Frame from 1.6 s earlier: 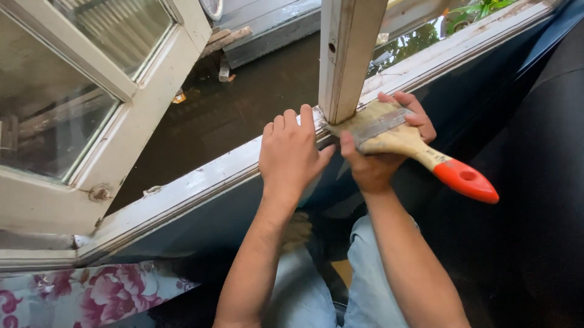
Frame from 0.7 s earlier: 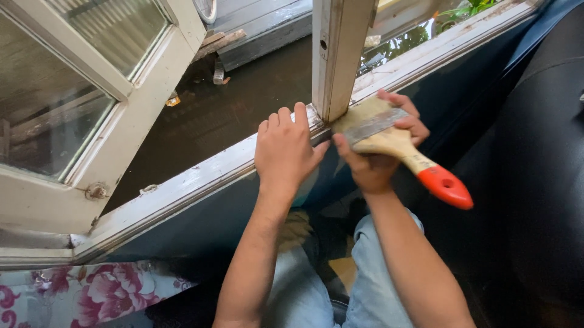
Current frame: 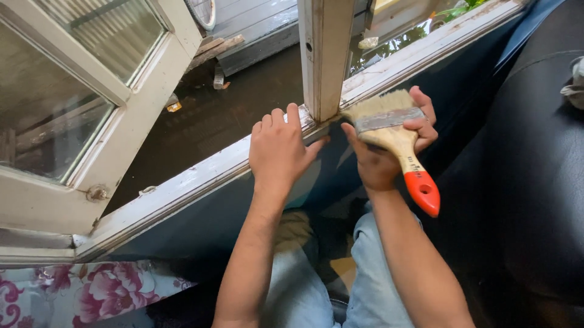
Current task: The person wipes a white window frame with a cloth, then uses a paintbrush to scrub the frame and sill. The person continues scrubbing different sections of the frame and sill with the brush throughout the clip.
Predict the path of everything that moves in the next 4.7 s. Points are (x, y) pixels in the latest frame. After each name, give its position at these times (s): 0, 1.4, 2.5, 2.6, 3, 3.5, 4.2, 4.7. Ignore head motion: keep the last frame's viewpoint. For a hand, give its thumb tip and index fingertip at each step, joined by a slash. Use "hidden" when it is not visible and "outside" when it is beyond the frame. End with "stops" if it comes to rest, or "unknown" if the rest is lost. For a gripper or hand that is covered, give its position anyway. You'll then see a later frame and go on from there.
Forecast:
wide wooden paintbrush with red-tipped handle: (396, 139) (383, 142) (405, 128) (393, 131) (367, 148) (367, 159) (404, 130) (366, 144)
left hand: (320, 141)/(293, 115) (299, 141)/(292, 114) (327, 140)/(294, 114) (324, 141)/(294, 114) (316, 142)/(293, 115) (289, 128)/(289, 113) (324, 143)/(293, 116) (319, 142)/(292, 116)
right hand: (337, 122)/(403, 124) (319, 157)/(374, 125) (352, 120)/(412, 119) (338, 124)/(393, 120) (311, 150)/(365, 132) (310, 193)/(352, 143) (349, 121)/(405, 118) (340, 141)/(365, 141)

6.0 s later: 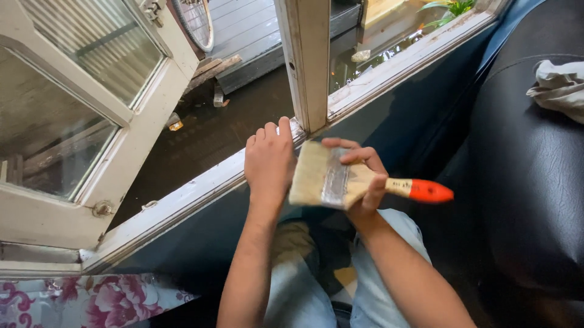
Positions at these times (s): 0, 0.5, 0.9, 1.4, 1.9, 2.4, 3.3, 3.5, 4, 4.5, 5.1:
wide wooden paintbrush with red-tipped handle: (359, 182) (357, 152) (358, 149) (377, 140) (339, 167) (351, 175) (386, 146) (381, 149) (342, 168) (357, 157) (399, 152)
left hand: (284, 142)/(283, 126) (298, 154)/(284, 126) (311, 155)/(283, 128) (317, 151)/(285, 127) (300, 153)/(284, 128) (282, 142)/(281, 127) (316, 153)/(284, 130) (316, 153)/(285, 130) (297, 156)/(285, 125) (305, 157)/(287, 124) (328, 153)/(287, 128)
right hand: (389, 181)/(341, 166) (377, 139)/(349, 140) (362, 148)/(355, 136) (366, 137)/(362, 139) (329, 160)/(325, 173) (359, 156)/(346, 178) (379, 140)/(375, 143) (368, 146)/(363, 150) (349, 164)/(332, 182) (380, 135)/(360, 159) (396, 148)/(391, 156)

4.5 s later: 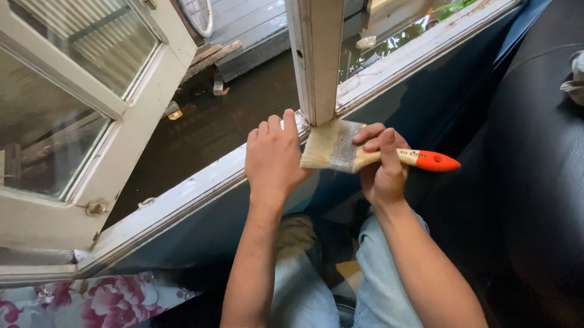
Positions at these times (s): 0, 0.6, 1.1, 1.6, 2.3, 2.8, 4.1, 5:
wide wooden paintbrush with red-tipped handle: (367, 153) (414, 149) (342, 175) (312, 192) (367, 168) (343, 185) (343, 188) (359, 159)
left hand: (310, 151)/(291, 116) (336, 148)/(292, 121) (299, 159)/(288, 117) (261, 205)/(288, 141) (304, 169)/(321, 126) (286, 186)/(292, 142) (287, 185)/(297, 149) (312, 172)/(287, 116)
right hand: (393, 129)/(370, 155) (412, 145)/(404, 153) (333, 182)/(328, 186) (325, 186)/(299, 200) (384, 159)/(349, 168) (371, 170)/(324, 183) (359, 187)/(339, 196) (370, 147)/(362, 160)

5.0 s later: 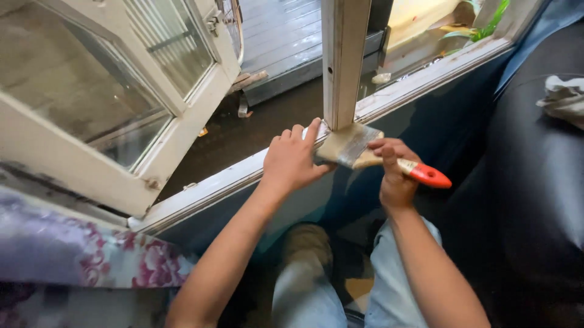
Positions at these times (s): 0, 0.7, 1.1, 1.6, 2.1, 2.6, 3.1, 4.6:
wide wooden paintbrush with red-tipped handle: (376, 155) (390, 135) (353, 142) (387, 134) (380, 133) (416, 128) (394, 134) (350, 151)
left hand: (335, 169)/(316, 121) (339, 156)/(316, 131) (323, 158)/(318, 126) (325, 160)/(319, 119) (326, 161)/(318, 116) (330, 159)/(316, 114) (331, 158)/(315, 111) (314, 156)/(314, 127)
right hand: (385, 144)/(378, 157) (357, 127)/(369, 137) (336, 131)/(342, 146) (407, 105)/(395, 128) (410, 102)/(387, 127) (450, 105)/(424, 127) (419, 112)/(400, 128) (312, 156)/(324, 142)

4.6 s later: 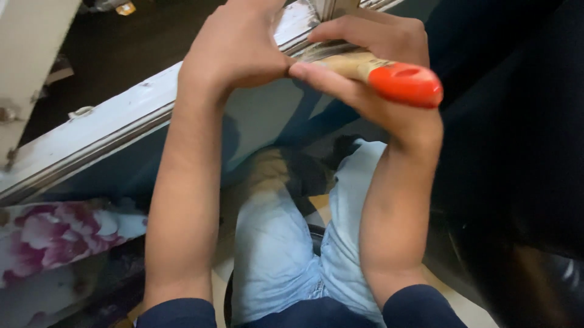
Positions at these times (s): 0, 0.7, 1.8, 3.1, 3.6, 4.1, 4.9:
wide wooden paintbrush with red-tipped handle: (356, 66) (379, 47) (418, 44) (447, 53) (431, 45) (430, 39) (435, 42)
left hand: (289, 65)/(291, 11) (317, 73)/outside (314, 75)/outside unknown
right hand: (290, 71)/(313, 45) (339, 13)/(359, 16) (366, 20)/(371, 17) (432, 23)/(461, 28) (407, 28)/(443, 31) (410, 12)/(434, 19) (384, 20)/(390, 9)

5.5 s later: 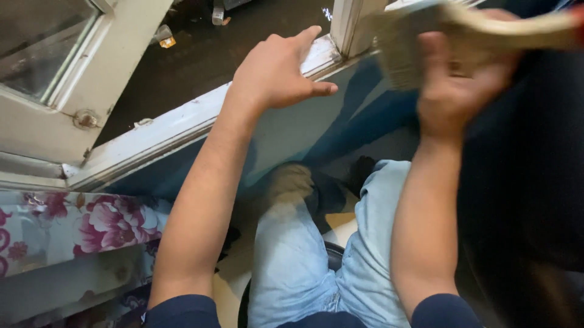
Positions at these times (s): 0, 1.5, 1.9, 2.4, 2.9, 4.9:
wide wooden paintbrush with red-tipped handle: (465, 38) (444, 58) (431, 74) (360, 106) (363, 86) (206, 56)
left hand: (336, 90)/(315, 27) (333, 94)/(318, 22) (334, 87)/(317, 12) (314, 90)/(339, 50) (301, 86)/(322, 68) (201, 65)/(197, 45)
right hand: (433, 35)/(489, 21) (407, 41)/(441, 31) (390, 73)/(418, 61) (320, 110)/(324, 80) (394, 55)/(395, 37) (224, 51)/(230, 51)

